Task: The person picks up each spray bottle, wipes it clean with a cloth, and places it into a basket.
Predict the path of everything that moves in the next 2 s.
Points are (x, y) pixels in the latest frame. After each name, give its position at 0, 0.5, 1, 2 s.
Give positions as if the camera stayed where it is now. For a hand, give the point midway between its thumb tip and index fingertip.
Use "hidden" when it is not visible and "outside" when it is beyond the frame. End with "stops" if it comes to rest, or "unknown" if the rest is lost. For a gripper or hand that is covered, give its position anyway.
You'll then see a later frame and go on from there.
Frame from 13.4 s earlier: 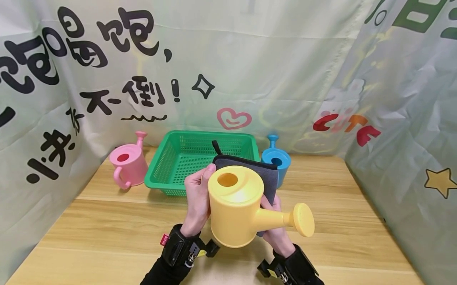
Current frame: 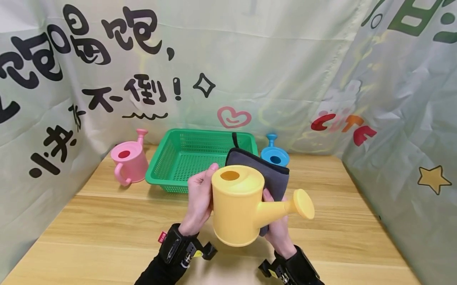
yellow watering can: (238, 206) (235, 202) (235, 208) (231, 198)
left hand: (222, 175) (220, 173) (222, 174) (212, 172)

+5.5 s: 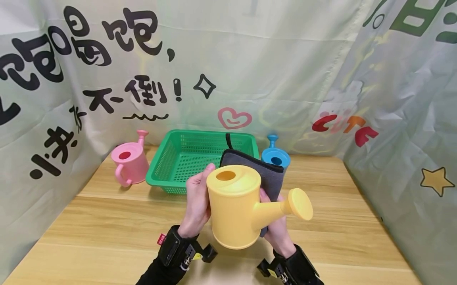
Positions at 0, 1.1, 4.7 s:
yellow watering can: (235, 207) (234, 208) (223, 199)
left hand: (219, 176) (218, 177) (207, 171)

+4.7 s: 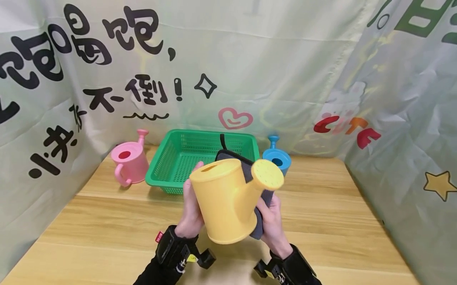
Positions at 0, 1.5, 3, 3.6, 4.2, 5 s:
yellow watering can: (224, 200) (193, 149) (194, 160) stops
dark gray cloth: hidden (269, 178) (271, 178) (274, 177) (274, 177) (280, 175)
pink watering can: (131, 163) (131, 163) (131, 163) (132, 155) (169, 144) (230, 168)
left hand: (207, 172) (175, 155) (120, 163) (122, 161) (150, 156) (207, 178)

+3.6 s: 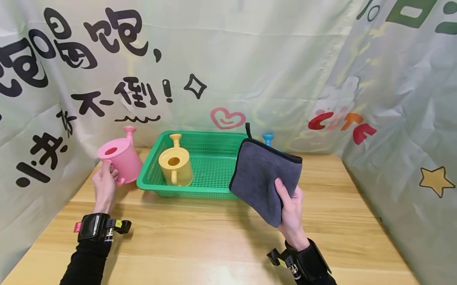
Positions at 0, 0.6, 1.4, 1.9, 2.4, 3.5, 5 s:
dark gray cloth: (264, 179) (264, 179) (269, 176) (272, 175) (269, 176) (260, 171) (252, 177)
pink watering can: (121, 160) (152, 149) (216, 172) (235, 177) (235, 176) (231, 176) (223, 171)
left hand: (113, 165) (135, 162) (194, 182) (217, 190) (218, 189) (216, 187) (221, 191)
right hand: (279, 177) (279, 177) (279, 178) (270, 177) (266, 179) (255, 181) (243, 191)

